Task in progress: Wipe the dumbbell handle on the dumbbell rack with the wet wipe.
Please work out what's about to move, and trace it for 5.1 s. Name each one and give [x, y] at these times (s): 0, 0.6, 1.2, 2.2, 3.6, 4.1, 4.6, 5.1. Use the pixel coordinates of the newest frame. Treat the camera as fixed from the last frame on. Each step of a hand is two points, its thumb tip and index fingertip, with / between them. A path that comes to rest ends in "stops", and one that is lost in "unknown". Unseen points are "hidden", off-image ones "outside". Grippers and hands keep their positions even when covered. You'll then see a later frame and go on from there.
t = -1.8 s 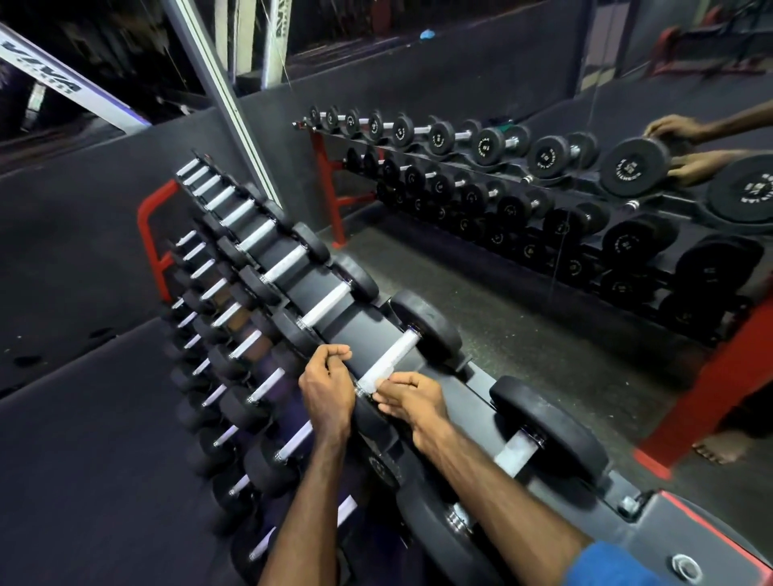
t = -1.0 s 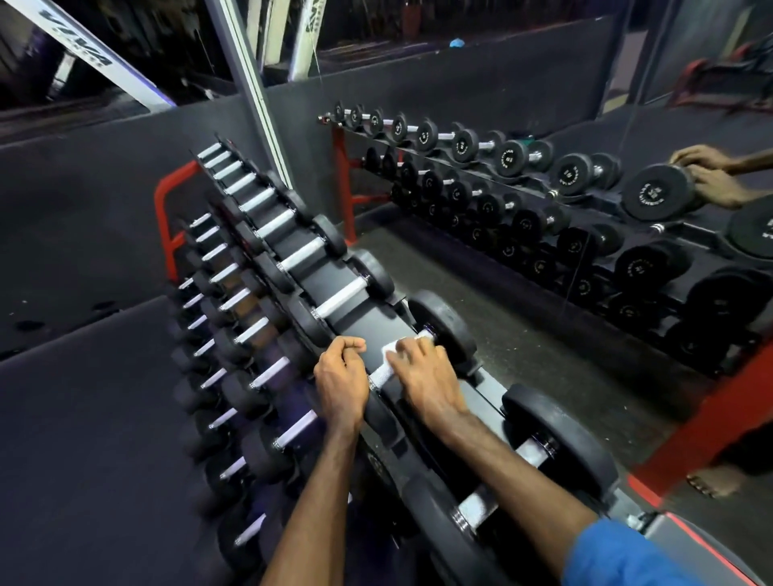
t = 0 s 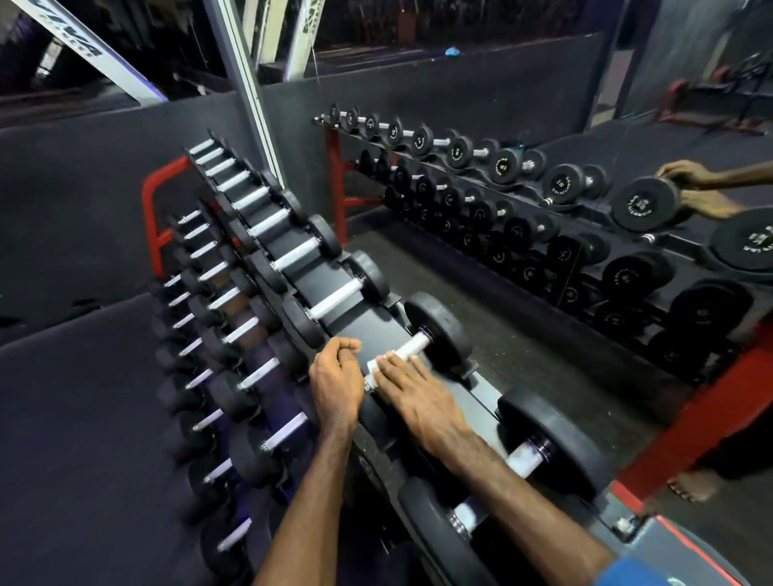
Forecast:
white wet wipe: [376, 364] [381, 370] [402, 367] [394, 358] [402, 370] [396, 357] [390, 353] hidden
right hand: [391, 396]/[379, 371] [388, 386]/[385, 373] [392, 381]/[398, 369] [393, 345]/[394, 343] [404, 374]/[397, 362] [387, 362]/[402, 373] [391, 361]/[394, 359] [385, 380]/[379, 368]

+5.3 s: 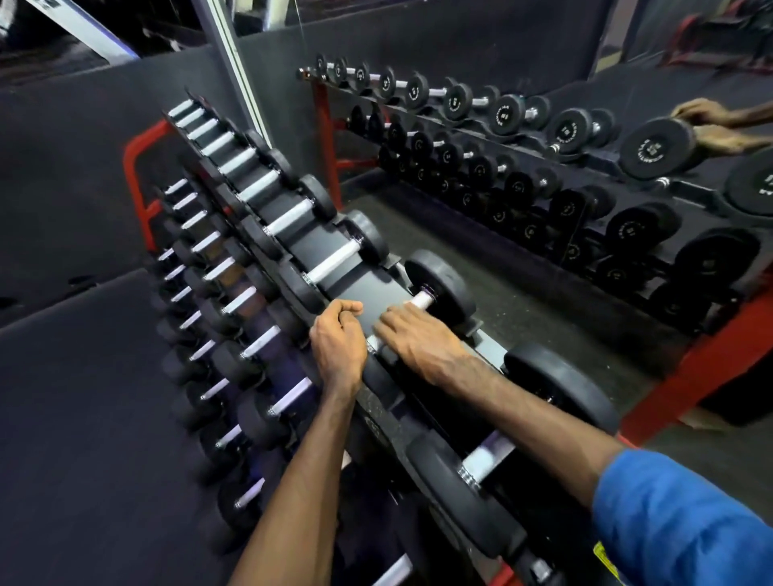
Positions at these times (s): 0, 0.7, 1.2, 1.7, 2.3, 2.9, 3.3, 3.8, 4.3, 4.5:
white wet wipe: hidden hidden [377, 340] [385, 326] [397, 307] [316, 259] [323, 263] [327, 267] [331, 258] [324, 256]
left hand: [345, 318]/[361, 310] [349, 317]/[365, 309] [352, 319]/[370, 309] [354, 319]/[361, 303] [355, 311]/[357, 286] [277, 239]/[287, 230] [281, 260]/[294, 246] [299, 259]/[313, 247] stops
right hand: [390, 339]/[387, 333] [407, 340]/[398, 326] [398, 334]/[381, 322] [393, 332]/[384, 325] [402, 313]/[400, 298] [318, 265]/[318, 257] [321, 263]/[325, 261] [329, 274]/[326, 263] [328, 259]/[328, 260] [330, 250]/[317, 258]

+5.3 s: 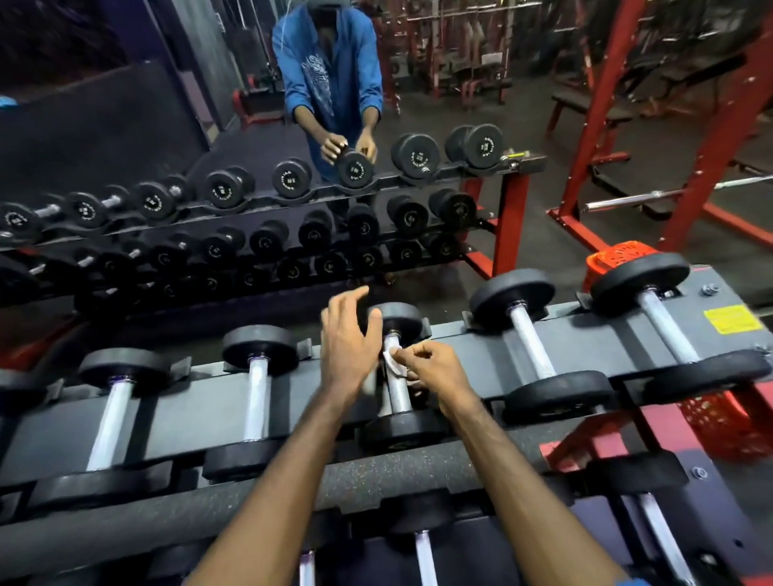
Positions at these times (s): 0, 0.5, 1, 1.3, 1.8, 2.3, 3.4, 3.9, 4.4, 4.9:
white wet wipe: [395, 361] [394, 376] [398, 356] [403, 371] [403, 352] [405, 350] [386, 392] [384, 384] [382, 366] [389, 354]
left hand: [372, 311]/[365, 295] [405, 290]/[416, 302] [415, 287]/[419, 300] [411, 287]/[418, 299] [412, 288]/[418, 301] [412, 287]/[418, 299] stops
right hand: [392, 352]/[405, 368] [407, 382]/[412, 389] [398, 365]/[401, 362] [399, 382]/[405, 381] [398, 366]/[407, 365] [397, 355]/[399, 355] [379, 381]/[384, 380] [380, 373]/[381, 370] [378, 364]/[381, 364] [397, 359]/[400, 353]

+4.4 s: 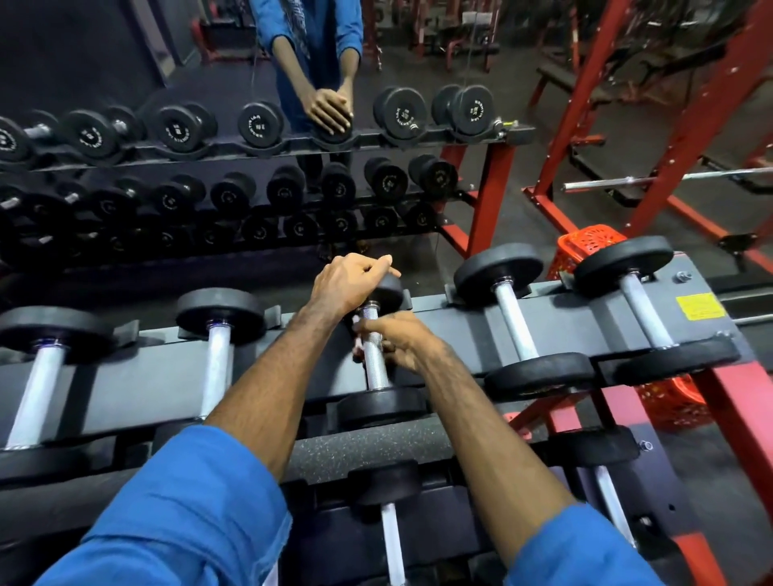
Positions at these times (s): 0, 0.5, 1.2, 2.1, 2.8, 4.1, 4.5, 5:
white wet wipe: [360, 340] [369, 327] [383, 361] [367, 358] hidden [373, 332] [361, 333] hidden
right hand: [356, 338]/[359, 338] [376, 333]/[380, 327] [387, 365]/[390, 361] [359, 377]/[368, 363] [385, 353]/[390, 339] [378, 350]/[382, 341] [361, 342]/[361, 337] [386, 370]/[363, 374]

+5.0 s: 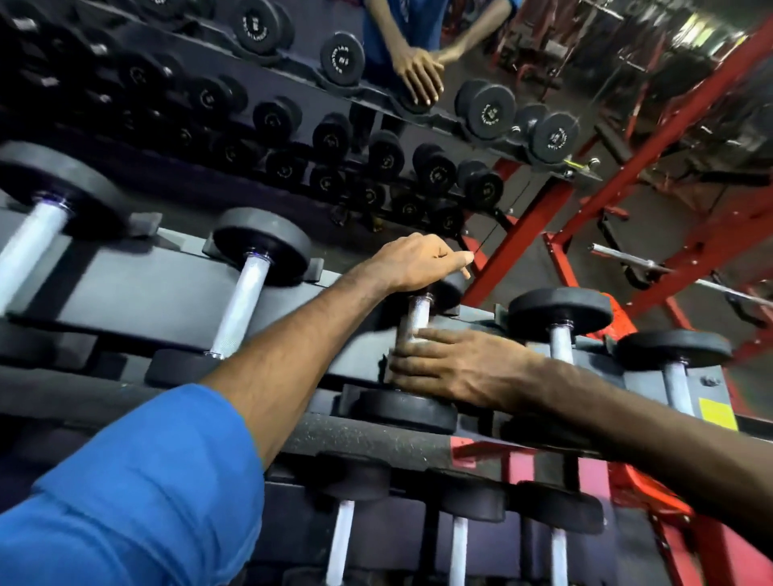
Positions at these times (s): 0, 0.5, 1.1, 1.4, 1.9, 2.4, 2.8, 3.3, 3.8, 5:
white wet wipe: hidden hidden [425, 336] [429, 340] [403, 335] hidden hidden hidden hidden [268, 295]
left hand: [470, 252]/[457, 276] [470, 251]/[450, 273] [471, 251]/[460, 275] [469, 251]/[466, 275] [468, 253]/[467, 278] [472, 253]/[470, 280] [472, 255]/[464, 278] [466, 252]/[437, 279] [469, 251]/[455, 273] [318, 226]/[316, 240]
right hand: [430, 375]/[398, 368] [421, 361]/[399, 356] [441, 356]/[427, 339] [430, 348]/[429, 341] [423, 318]/[407, 329] [398, 336]/[404, 338] [396, 344]/[398, 349] [395, 342]/[406, 350] [399, 345]/[407, 352] [271, 298]/[278, 305]

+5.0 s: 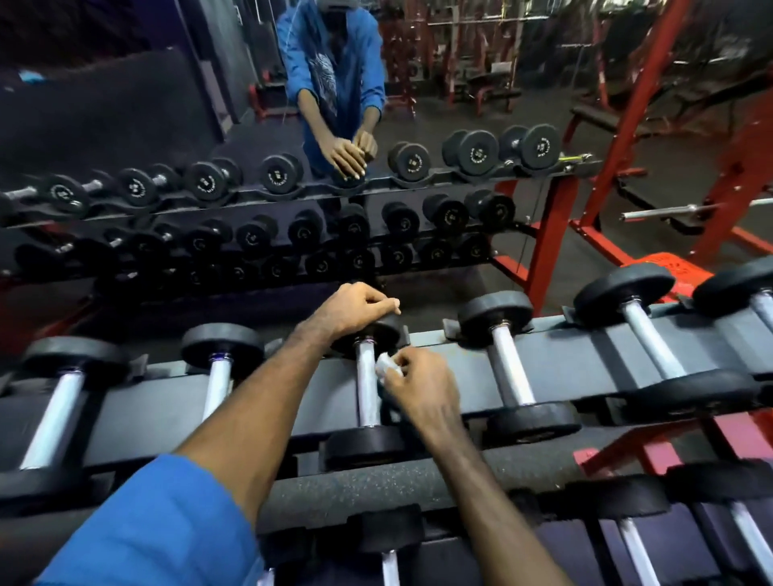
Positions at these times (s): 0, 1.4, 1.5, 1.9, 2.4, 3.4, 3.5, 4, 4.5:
white wet wipe: [386, 367] [376, 373] [379, 393] [379, 402] [357, 381] hidden hidden hidden [381, 403]
right hand: [390, 368]/[395, 372] [379, 388]/[373, 386] [381, 407]/[379, 399] [380, 415]/[381, 405] [356, 375]/[362, 379] [349, 394]/[351, 396] [352, 378]/[352, 379] [349, 392]/[352, 388] [377, 412]/[374, 415]

